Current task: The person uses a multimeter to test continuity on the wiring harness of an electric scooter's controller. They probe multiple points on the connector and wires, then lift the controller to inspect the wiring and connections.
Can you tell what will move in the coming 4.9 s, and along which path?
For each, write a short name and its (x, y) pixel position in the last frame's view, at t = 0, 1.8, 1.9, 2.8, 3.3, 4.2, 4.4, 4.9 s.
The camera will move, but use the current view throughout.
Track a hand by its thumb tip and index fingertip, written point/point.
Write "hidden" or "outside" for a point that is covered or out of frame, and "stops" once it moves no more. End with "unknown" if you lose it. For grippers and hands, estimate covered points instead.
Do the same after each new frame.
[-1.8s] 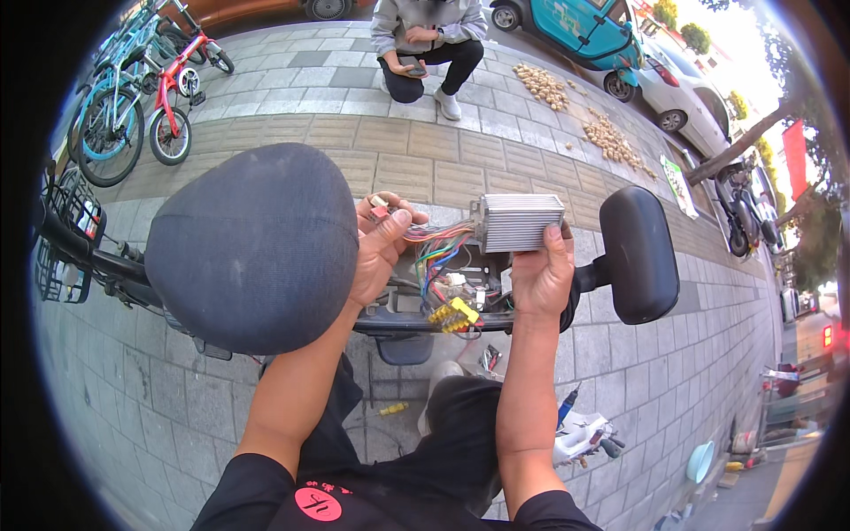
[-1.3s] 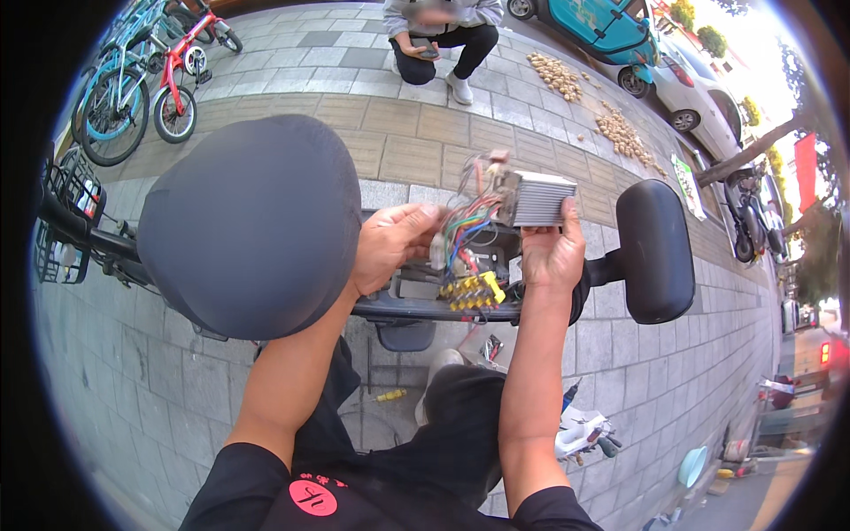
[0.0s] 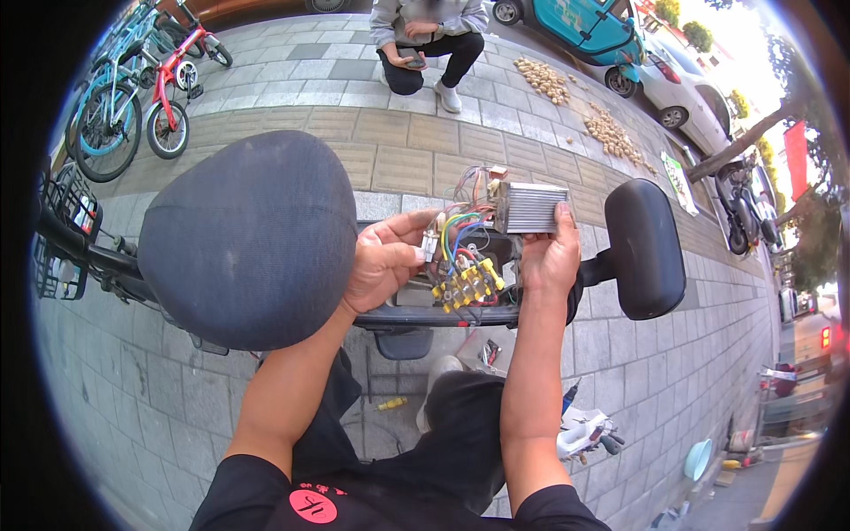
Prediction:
silver ribbed controller box: (534, 208) (529, 227) stops
wire bundle with white connectors: (454, 226) (463, 247) (463, 247) (460, 238) (457, 245) (459, 236) stops
yellow terminal block: (467, 284) (510, 306) (511, 307) (508, 305) (497, 316) (501, 308) (497, 301) hidden
left hand: (419, 253)/(442, 214) (440, 245)/(441, 229) (439, 245)/(440, 230) (443, 242)/(436, 222) (437, 227)/(440, 217) (429, 220)/(438, 212) (430, 220)/(439, 212) (436, 224)/(439, 211)
right hand: (564, 203)/(559, 203) (531, 289)/(517, 277) (531, 290)/(518, 278) (527, 289)/(518, 277) (507, 291)/(496, 285) (516, 281)/(516, 262) (522, 285)/(527, 254) (478, 278)/(492, 262)

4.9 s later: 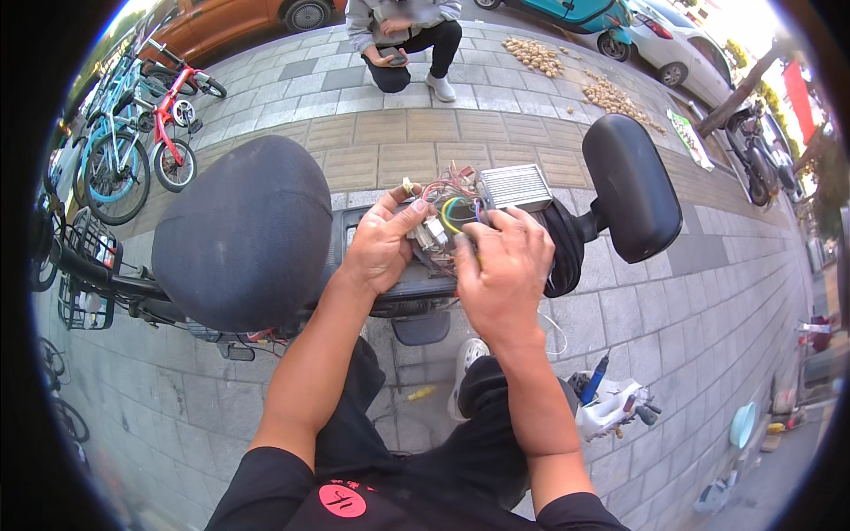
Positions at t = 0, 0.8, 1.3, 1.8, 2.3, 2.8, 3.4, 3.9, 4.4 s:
left hand: (419, 200)/(422, 187) (417, 204)/(422, 189) (432, 210)/(429, 187) (435, 208)/(435, 186) (435, 206)/(435, 189) (428, 207)/(431, 189) (425, 203)/(431, 187) (439, 208)/(434, 189) (425, 200)/(430, 187)
right hand: (464, 243)/(475, 225) (492, 248)/(502, 235) (445, 258)/(452, 242) (453, 246)/(465, 234) (449, 253)/(458, 241) (450, 250)/(456, 245) (448, 251)/(454, 244) (446, 256)/(454, 247) (449, 257)/(464, 244)

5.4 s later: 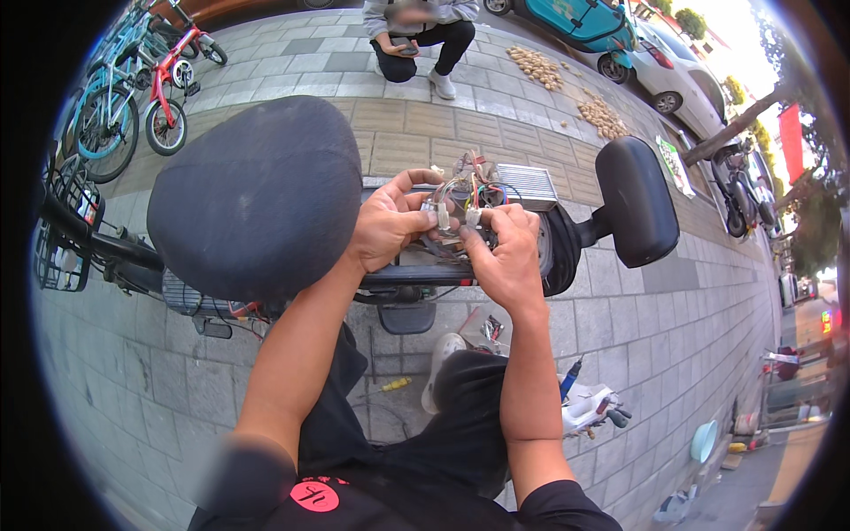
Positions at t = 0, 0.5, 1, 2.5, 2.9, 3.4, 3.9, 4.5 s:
left hand: (435, 214)/(438, 179) (428, 207)/(431, 179) (430, 199)/(434, 180) (430, 177)/(428, 167) (440, 186)/(442, 169) (446, 194)/(452, 176) (434, 202)/(448, 173) (433, 220)/(438, 211)
right hand: (467, 233)/(477, 220) (472, 230)/(478, 211) (449, 237)/(454, 223) (507, 235)/(494, 221) (512, 239)/(499, 227) (491, 239)/(487, 228) (481, 235)/(484, 223) (493, 231)/(492, 217)

